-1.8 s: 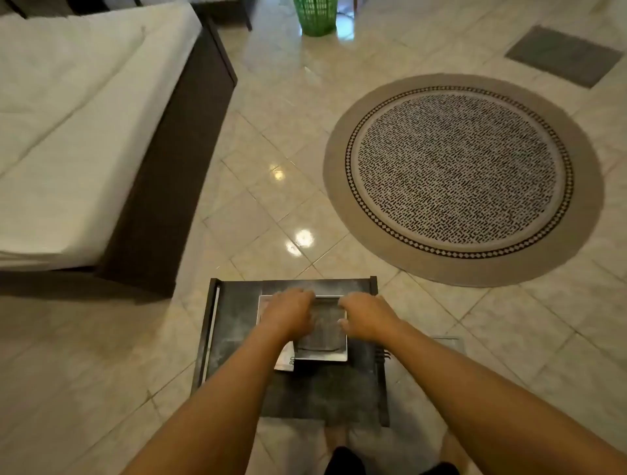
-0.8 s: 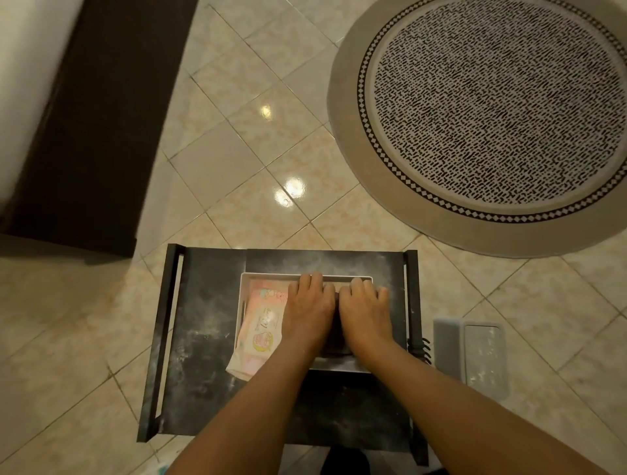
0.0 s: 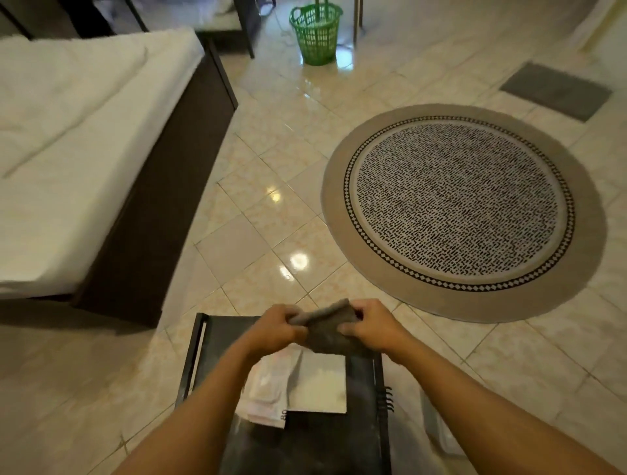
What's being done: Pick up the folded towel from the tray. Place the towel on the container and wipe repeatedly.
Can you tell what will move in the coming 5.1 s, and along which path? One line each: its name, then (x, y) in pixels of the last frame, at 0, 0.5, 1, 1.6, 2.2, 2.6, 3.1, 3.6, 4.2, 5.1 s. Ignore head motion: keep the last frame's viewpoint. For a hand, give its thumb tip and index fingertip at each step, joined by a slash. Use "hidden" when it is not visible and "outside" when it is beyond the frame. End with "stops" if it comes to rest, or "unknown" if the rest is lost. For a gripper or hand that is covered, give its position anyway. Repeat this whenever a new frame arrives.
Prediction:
folded grey towel: (330, 328) (438, 302) (475, 384) (465, 412) (467, 431) (475, 462) (468, 431) (450, 414) (447, 416) (435, 414)
left hand: (312, 334)/(308, 334) (416, 294)/(407, 276) (455, 374)/(453, 364) (452, 404)/(449, 401) (456, 430)/(443, 408) (468, 473)/(454, 441) (462, 430)/(452, 402) (454, 414)/(442, 387) (465, 420)/(462, 392) (455, 418)/(449, 389)
right hand: (338, 326)/(336, 316) (454, 295)/(449, 263) (493, 391)/(481, 354) (477, 417)/(478, 380) (484, 439)/(489, 411) (500, 472)/(504, 443) (488, 419)/(493, 402) (466, 406)/(460, 390) (466, 411)/(459, 392) (455, 415)/(452, 396)

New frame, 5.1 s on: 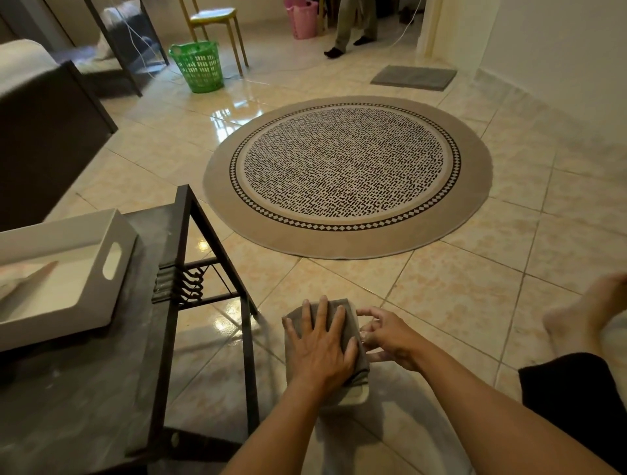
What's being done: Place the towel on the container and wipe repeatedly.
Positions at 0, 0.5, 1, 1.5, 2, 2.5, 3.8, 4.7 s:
folded grey towel: (327, 343) (328, 349) (324, 348) (328, 358) (329, 358) (331, 355) (324, 365) (327, 369)
left hand: (355, 336)/(340, 300) (352, 335)/(347, 301) (341, 332)/(331, 299) (349, 347)/(341, 313) (352, 345)/(343, 310) (355, 341)/(347, 307) (352, 366)/(341, 325) (359, 369)/(355, 331)
right hand: (361, 340)/(352, 315) (364, 344)/(349, 305) (360, 343)/(349, 306) (362, 342)/(350, 307) (361, 341)/(350, 305) (362, 341)/(350, 306) (366, 359)/(352, 308) (368, 358)/(352, 307)

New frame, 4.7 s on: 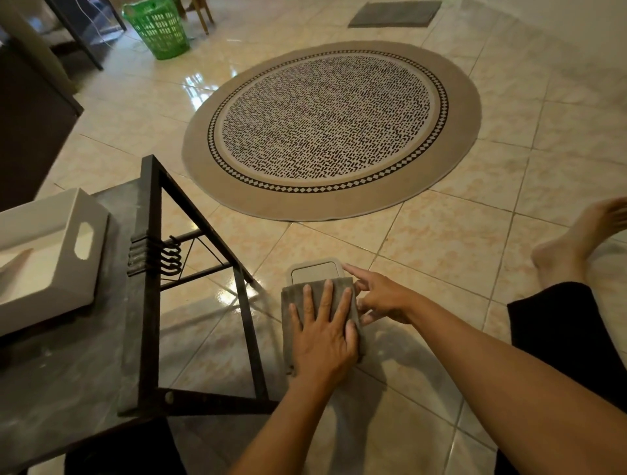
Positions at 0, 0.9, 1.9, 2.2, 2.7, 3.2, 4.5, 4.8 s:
folded grey towel: (320, 323) (313, 297) (320, 308) (314, 313) (321, 325) (312, 312) stops
small grey lidded plastic container: (317, 271) (317, 271) (317, 271) (317, 271) (317, 271) (317, 271) (331, 279) (337, 283)
left hand: (351, 319)/(344, 285) (336, 286)/(325, 254) (344, 293)/(332, 262) (333, 298)/(318, 267) (350, 311)/(337, 278) (337, 297)/(328, 266) (343, 309)/(326, 278) (339, 315)/(332, 282)
right hand: (359, 308)/(341, 263) (354, 296)/(338, 259) (355, 296)/(335, 260) (352, 295)/(336, 259) (357, 299)/(336, 260) (354, 302)/(338, 261) (352, 307)/(364, 266) (368, 252)/(363, 236)

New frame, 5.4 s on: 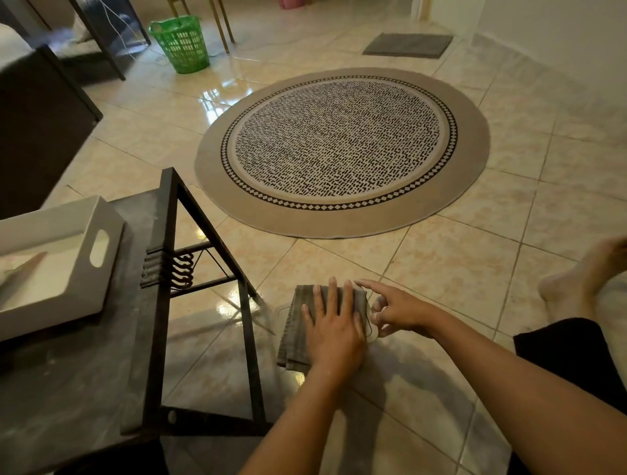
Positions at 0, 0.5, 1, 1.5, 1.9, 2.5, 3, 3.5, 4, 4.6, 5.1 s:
folded grey towel: (319, 327) (334, 326) (322, 328) (328, 332) (311, 337) (337, 326) (335, 329) (325, 329) (324, 330) (341, 331) (343, 327)
small grey lidded plastic container: (357, 313) (296, 333) (364, 314) (297, 333) (350, 321) (299, 333) (292, 334) (339, 306) (349, 309) (361, 320) (357, 366)
left hand: (358, 309)/(344, 276) (360, 320)/(351, 285) (347, 321)/(331, 285) (354, 324)/(342, 290) (335, 324)/(318, 291) (363, 317)/(352, 284) (361, 322)/(350, 288) (348, 322)/(327, 292) (348, 331)/(346, 298) (365, 314)/(355, 281) (366, 317)/(360, 284)
right hand: (375, 320)/(354, 280) (375, 320)/(354, 286) (371, 320)/(355, 288) (371, 320)/(354, 288) (370, 318)/(354, 286) (371, 320)/(353, 289) (368, 320)/(353, 287) (370, 328)/(374, 291) (369, 295)/(352, 278) (384, 336)/(365, 288) (378, 320)/(355, 279)

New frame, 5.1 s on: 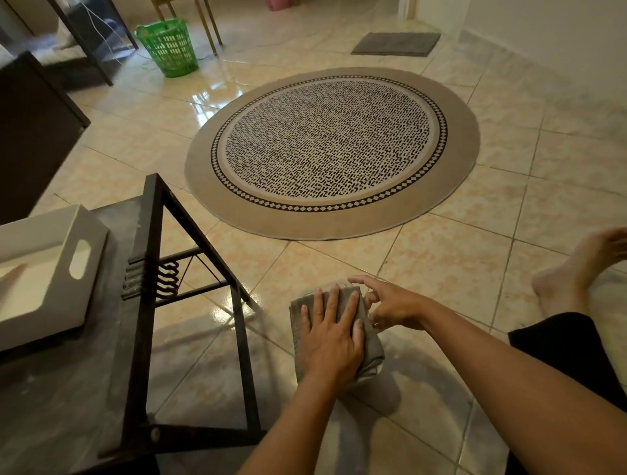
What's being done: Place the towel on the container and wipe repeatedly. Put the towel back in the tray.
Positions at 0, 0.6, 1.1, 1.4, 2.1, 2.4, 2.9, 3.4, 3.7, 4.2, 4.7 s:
folded grey towel: (336, 331) (323, 326) (316, 333) (334, 358) (331, 352) (319, 329) (342, 337) (331, 320) (290, 272) outside (6, 286)
left hand: (359, 319)/(351, 286) (343, 308)/(334, 276) (328, 317)/(315, 285) (361, 341)/(348, 304) (356, 341)/(346, 305) (337, 312)/(326, 280) (331, 310)/(295, 284) (314, 305)/(316, 309) (241, 250)/(242, 248) outside outside
right hand: (372, 322)/(347, 281) (366, 327)/(347, 285) (363, 327)/(347, 285) (369, 329)/(348, 287) (367, 331)/(344, 288) (365, 331)/(344, 285) (373, 331)/(350, 285) (366, 302)/(362, 271) (279, 229)/(280, 219) outside (9, 284)/(41, 281)

